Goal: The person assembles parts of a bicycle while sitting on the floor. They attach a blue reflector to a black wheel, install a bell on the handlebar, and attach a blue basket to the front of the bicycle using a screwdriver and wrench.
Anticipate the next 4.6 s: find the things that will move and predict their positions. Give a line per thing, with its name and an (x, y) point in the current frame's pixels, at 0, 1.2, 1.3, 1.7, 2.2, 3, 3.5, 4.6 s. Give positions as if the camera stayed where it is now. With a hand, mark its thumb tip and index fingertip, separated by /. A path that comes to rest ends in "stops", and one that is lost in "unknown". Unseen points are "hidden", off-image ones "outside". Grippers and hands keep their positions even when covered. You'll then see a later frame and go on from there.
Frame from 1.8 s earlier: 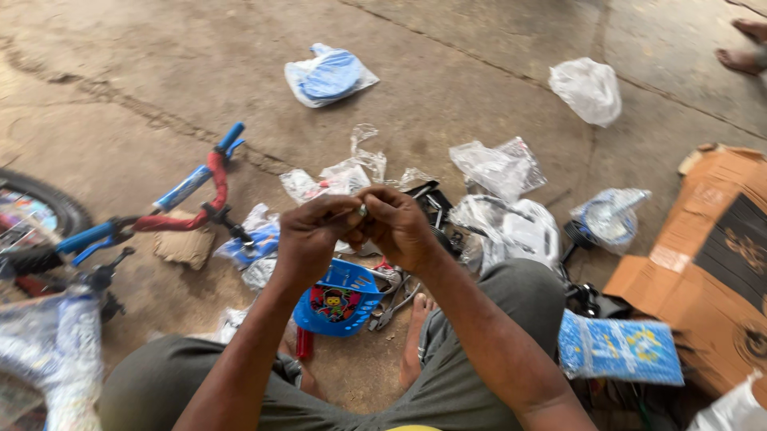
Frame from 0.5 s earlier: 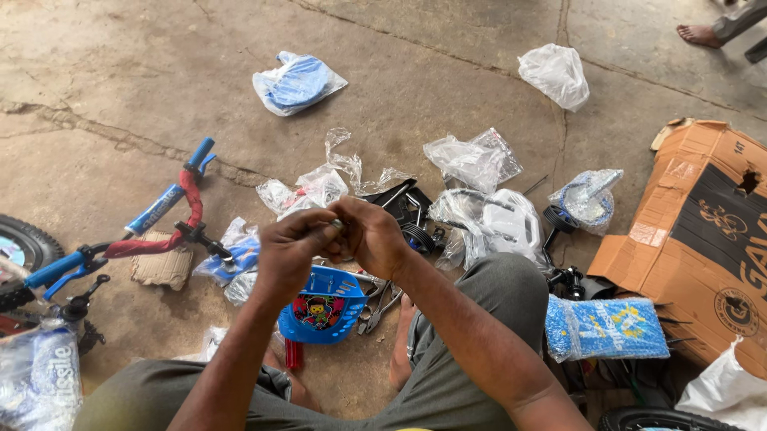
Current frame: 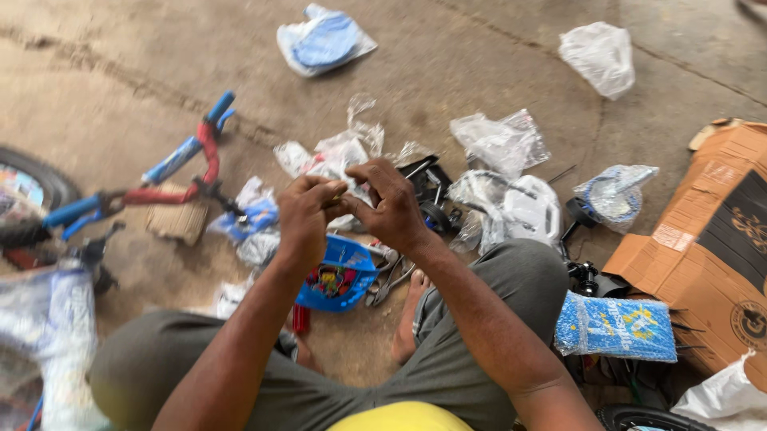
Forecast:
blue plastic bicycle basket: (336, 275) (336, 275) (336, 275) (336, 275) (336, 275) (332, 282) (360, 261) (372, 267)
left hand: (332, 184)/(334, 184) (330, 180)/(341, 193) (335, 179)/(345, 193) (341, 180)/(354, 199) (344, 183)/(361, 200) (347, 237)/(348, 228) (350, 240)/(342, 232) (367, 238)/(358, 230)
right hand: (347, 197)/(353, 174) (343, 203)/(344, 194) (346, 205)/(351, 199) (349, 206)/(356, 199) (352, 207)/(360, 207) (375, 208)/(381, 197) (381, 212)/(381, 199) (388, 236)/(383, 227)

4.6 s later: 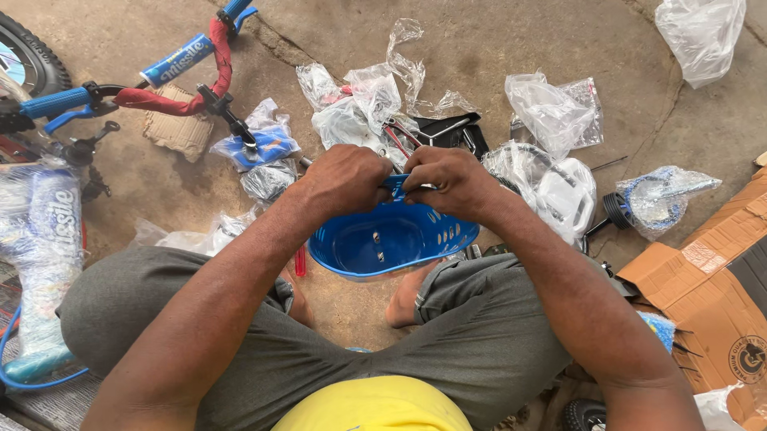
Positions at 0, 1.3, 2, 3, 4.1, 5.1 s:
blue plastic bicycle basket: (386, 233) (392, 233) (386, 222) (363, 95) (386, 156) (372, 123)
black metal basket bracket: hidden hidden hidden (381, 95) (396, 127) (382, 121)
small silver bolt: hidden hidden hidden (358, 99) (379, 122) (368, 109)
left hand: (385, 196)/(377, 184) (387, 197)/(379, 181) (386, 185)/(376, 174) (365, 113)/(370, 115) (386, 156)/(383, 138) (367, 146)/(373, 130)
right hand: (409, 200)/(405, 190) (409, 194)/(412, 183) (399, 173)/(394, 145) (391, 130)/(405, 110) (397, 94)/(405, 129) (388, 99)/(398, 135)

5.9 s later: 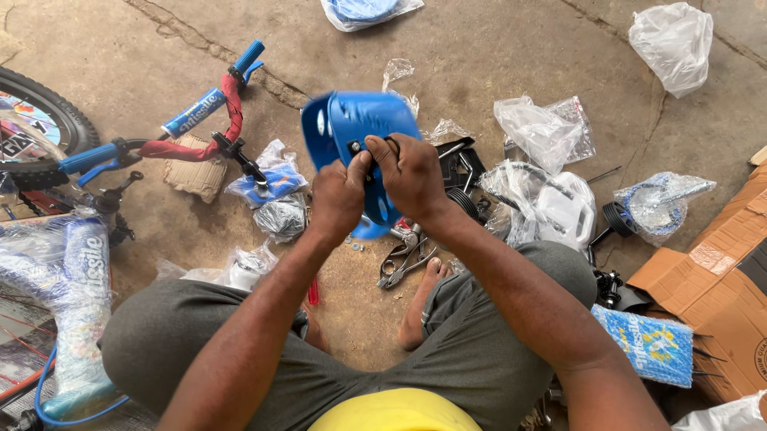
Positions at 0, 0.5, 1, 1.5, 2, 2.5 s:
blue plastic bicycle basket: (360, 146) (344, 155) (345, 141) (343, 140) (348, 130) (370, 135)
black metal basket bracket: (374, 153) (378, 167) (381, 162) (379, 167) (385, 154) (363, 124)
small silver bolt: (355, 146) (368, 159) (373, 148) (380, 152) (384, 145) (347, 110)
left hand: (365, 153)/(370, 179) (379, 169)/(358, 190) (376, 180)/(359, 187) (386, 191)/(357, 200) (379, 179)/(364, 190) (339, 133)/(351, 167)
right hand: (371, 140)/(386, 165) (377, 164)/(379, 174) (376, 168)/(377, 170) (384, 169)/(381, 171) (383, 159)/(384, 171) (454, 138)/(440, 126)

